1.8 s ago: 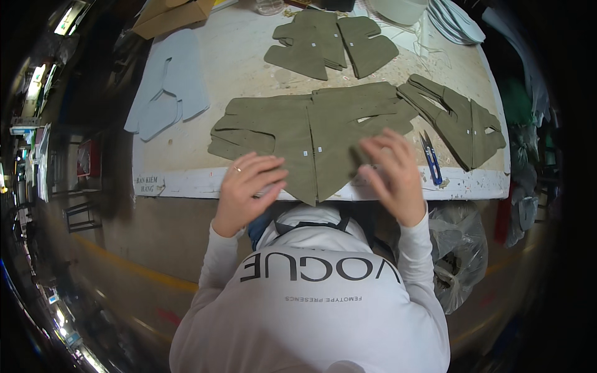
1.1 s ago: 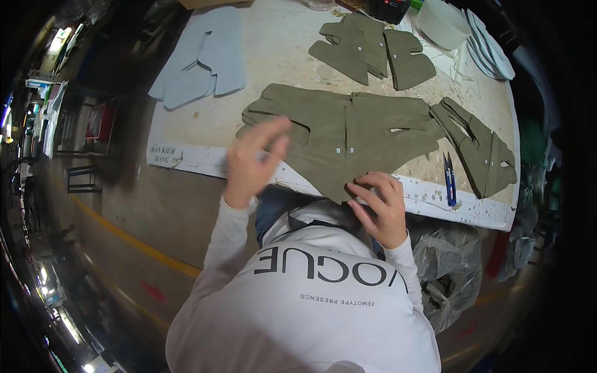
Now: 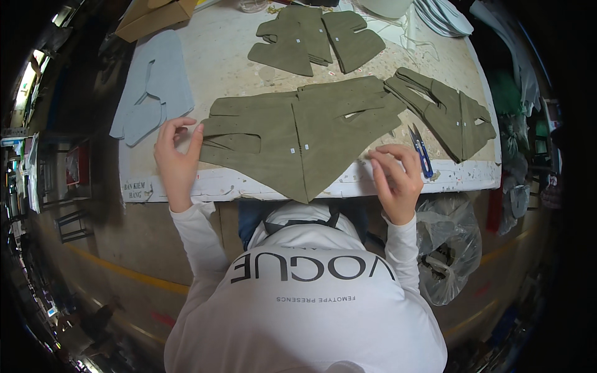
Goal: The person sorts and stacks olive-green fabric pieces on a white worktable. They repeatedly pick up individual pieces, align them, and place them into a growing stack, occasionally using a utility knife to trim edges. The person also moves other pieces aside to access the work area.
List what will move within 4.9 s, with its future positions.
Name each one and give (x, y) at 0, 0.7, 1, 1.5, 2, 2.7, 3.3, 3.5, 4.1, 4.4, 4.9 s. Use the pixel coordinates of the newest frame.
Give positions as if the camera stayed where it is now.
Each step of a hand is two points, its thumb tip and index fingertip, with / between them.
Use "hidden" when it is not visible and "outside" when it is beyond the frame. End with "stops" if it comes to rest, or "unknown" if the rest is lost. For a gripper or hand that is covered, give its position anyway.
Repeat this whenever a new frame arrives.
large forked olive fabric piece: (330, 126) (315, 130) (202, 131) (124, 178) (280, 96) (275, 147) (273, 151) (272, 156) (269, 153) (269, 154) (255, 150)
large forked olive fabric piece: (272, 138) (272, 138) (274, 142) (272, 138) (359, 175) (331, 124) (327, 119) (324, 139) (329, 140) (331, 143) (326, 119)
left hand: (198, 127)/(191, 124) (296, 137)/(303, 101) (192, 142)/(178, 116) (107, 172)/(93, 148) (273, 121)/(243, 92) (268, 180)/(249, 147) (282, 186)/(256, 147) (278, 188)/(252, 151) (303, 201)/(309, 188) (299, 207)/(306, 192) (315, 184)/(300, 139)
right hand: (375, 163)/(374, 154) (337, 180)/(337, 170) (305, 161)/(309, 145) (288, 163)/(300, 143) (374, 195)/(360, 146) (337, 164)/(341, 136) (337, 158)/(335, 136) (333, 179)/(331, 156) (369, 140)/(382, 142) (372, 145)/(383, 144) (316, 183)/(309, 139)

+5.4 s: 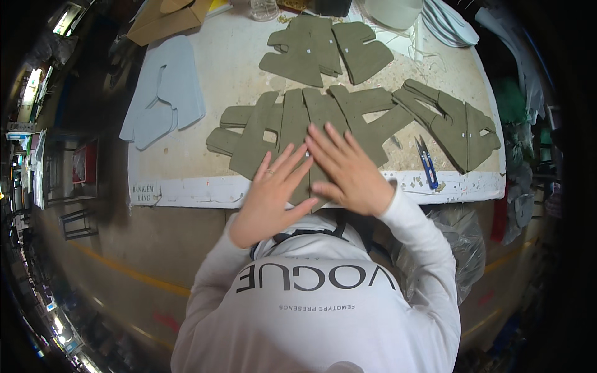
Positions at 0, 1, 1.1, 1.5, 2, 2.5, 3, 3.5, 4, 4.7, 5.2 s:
large forked olive fabric piece: (263, 149) (263, 149) (263, 149) (263, 149) (263, 149) (263, 149) (263, 149) (263, 149) (263, 149) (263, 149) (275, 160)
small notched olive fabric piece: (295, 56) (249, 41) (248, 39) (235, 39) (169, 121) (272, 136) (284, 136) (282, 141) (277, 151) (276, 157) (281, 166)
small notched olive fabric piece: (361, 53) (357, 56) (357, 56) (360, 52) (308, 107) (339, 142) (345, 154) (342, 157) stops
left hand: (311, 201)/(312, 156) (242, 41)/(242, 36) (234, 40)/(233, 36) (220, 38)/(216, 34) (147, 121)/(149, 107) (239, 125)/(237, 93) (319, 176)/(323, 150) (312, 188)/(315, 165) (240, 144)/(228, 132) (234, 151)/(223, 133) (242, 160)/(230, 143)
right hand: (313, 188)/(311, 139) (377, 58)/(385, 48) (378, 59)/(386, 49) (372, 52)/(382, 44) (329, 95)/(318, 78) (378, 131)/(369, 117) (376, 148)/(387, 121) (367, 150)/(374, 127) (307, 200)/(301, 181) (313, 199)/(307, 189) (315, 219)/(305, 207)

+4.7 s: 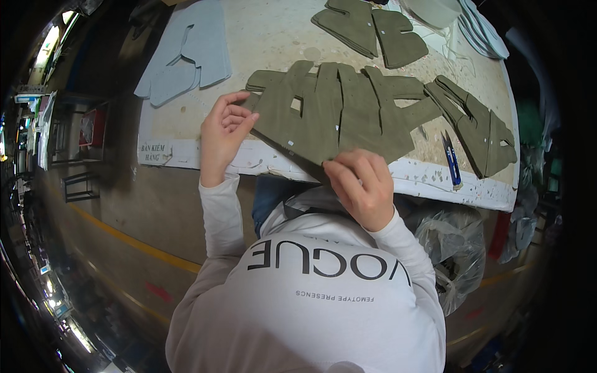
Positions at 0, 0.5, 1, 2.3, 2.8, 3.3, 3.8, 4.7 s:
large forked olive fabric piece: (291, 155) (300, 130) (302, 128) (299, 128) (227, 117) (347, 112) (280, 135) (271, 136)
large forked olive fabric piece: (371, 135) (371, 135) (371, 135) (371, 135) (370, 136) (420, 150) (470, 142) (367, 136)
small notched olive fabric piece: (303, 126) (306, 137) (306, 137) (302, 136) (214, 123) hidden hidden hidden
small notched olive fabric piece: (371, 138) (371, 138) (371, 138) (371, 138) (370, 144) (422, 157) hidden hidden
left hand: (256, 117)/(247, 97) (264, 127)/(253, 107) (283, 144)/(277, 142) (276, 133)/(273, 128) (187, 94)/(196, 81) (306, 79)/(320, 69) (259, 119)/(259, 105) (259, 132)/(262, 99)
right hand: (335, 176)/(332, 163) (333, 197)/(325, 183) (412, 141)/(421, 132) (398, 152)/(408, 141) (378, 158)/(416, 122) (434, 161)/(446, 143) (485, 148)/(485, 114) (379, 142)/(373, 111)

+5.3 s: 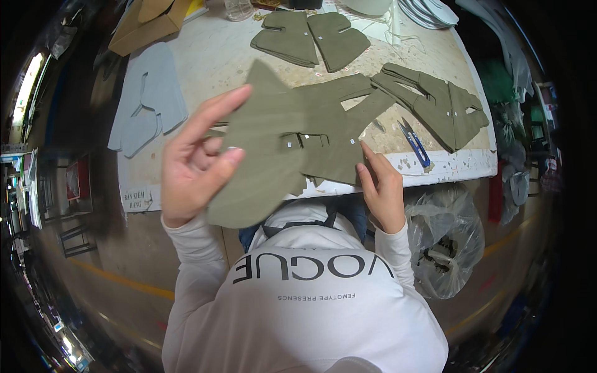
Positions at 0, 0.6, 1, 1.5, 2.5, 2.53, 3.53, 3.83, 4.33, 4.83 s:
large forked olive fabric piece: (261, 149) (261, 152) (245, 153) (230, 149) (461, 117) (462, 118) (433, 103) stops
large forked olive fabric piece: (340, 147) (338, 149) (340, 141) (432, 104) (413, 80) (413, 80) hidden hidden hidden hidden
small notched olive fabric piece: (254, 159) (254, 156) (239, 157) (223, 154) (466, 122) (467, 123) (443, 109) stops
small notched olive fabric piece: (343, 152) (341, 153) (341, 146) (438, 110) hidden hidden hidden hidden hidden hidden
large forked olive fabric piece: (251, 113) (251, 113) (251, 113) (251, 113) (251, 113) (251, 113) (251, 113) (251, 113) (251, 113) (202, 124)
left hand: (233, 156)/(234, 93) (234, 165)/(232, 126) (223, 165)/(217, 128) (213, 153)/(199, 118) (453, 125)/(455, 76) (454, 126)/(457, 79) (399, 104)/(407, 95) (244, 115)/(252, 102) (281, 187)/(288, 170) (158, 129)/(157, 121)
right hand: (361, 168)/(362, 146) (364, 159)/(364, 137) (357, 141)/(344, 118) (442, 108)/(443, 94) (499, 143)/(469, 98) (500, 141)/(472, 100) (451, 115)/(456, 100) (451, 116)/(455, 99) (328, 179)/(319, 158) (333, 179)/(323, 164)

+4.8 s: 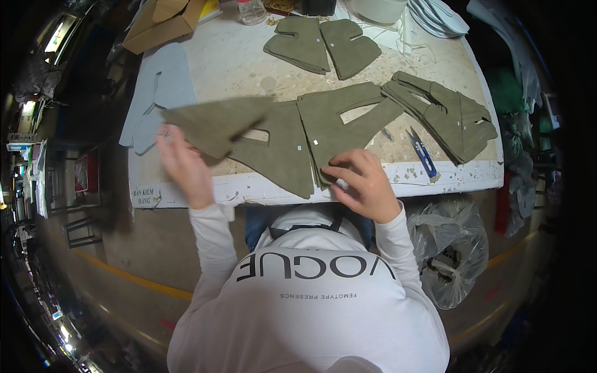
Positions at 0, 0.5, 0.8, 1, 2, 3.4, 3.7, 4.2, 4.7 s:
large forked olive fabric piece: (215, 126) (279, 155) (275, 155) (274, 141) stops
left hand: (171, 128)/(170, 121) (244, 153)/(246, 147) (286, 175)/(291, 156) (288, 167)/(291, 145) (286, 181)/(289, 155) (311, 179)/(310, 140) (306, 172)/(303, 137) (289, 51)/(270, 45) (296, 43)/(300, 36)
right hand: (340, 185)/(331, 170) (334, 184)/(326, 169) (334, 179)/(325, 165) (334, 182)/(324, 167) (341, 180)/(332, 161) (336, 183)/(336, 154) (363, 156)/(365, 119) (360, 46)/(373, 39) (365, 43)/(366, 25)

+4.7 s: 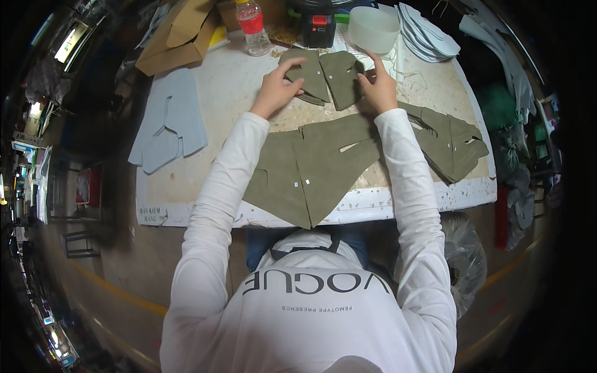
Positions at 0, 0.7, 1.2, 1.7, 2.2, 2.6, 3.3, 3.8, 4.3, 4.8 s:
large forked olive fabric piece: (280, 177) (280, 177) (280, 177) (280, 177) (280, 177) (280, 177) (282, 172) (279, 172) (354, 174) (351, 174)
large forked olive fabric piece: (329, 160) (329, 160) (329, 160) (329, 160) (329, 160) (330, 157) (172, 192) (154, 196) (236, 170) (279, 179)
small notched olive fabric piece: (306, 76) (241, 137) (279, 181) (281, 185) (282, 184) (282, 184) (284, 181) (278, 184) (356, 180) (353, 180)
small notched olive fabric piece: (342, 78) (336, 102) (341, 161) (323, 174) (323, 171) (327, 170) (166, 197) (150, 200) (209, 191) (271, 183)
left hand: (298, 75)/(301, 68) (232, 158)/(227, 139) (278, 215)/(273, 191) (275, 214)/(274, 196) (268, 209)/(272, 198) (313, 179)/(312, 153) (152, 200)/(146, 173) (134, 207)/(128, 184) (205, 181)/(207, 138) (259, 187)/(269, 156)
right hand: (361, 74)/(362, 56) (343, 101)/(345, 74) (346, 184)/(353, 156) (336, 203)/(337, 168) (332, 218)/(329, 192) (332, 211)/(330, 197) (292, 179)/(303, 159) (296, 187)/(288, 149) (372, 179)/(372, 163) (373, 181)/(373, 162)

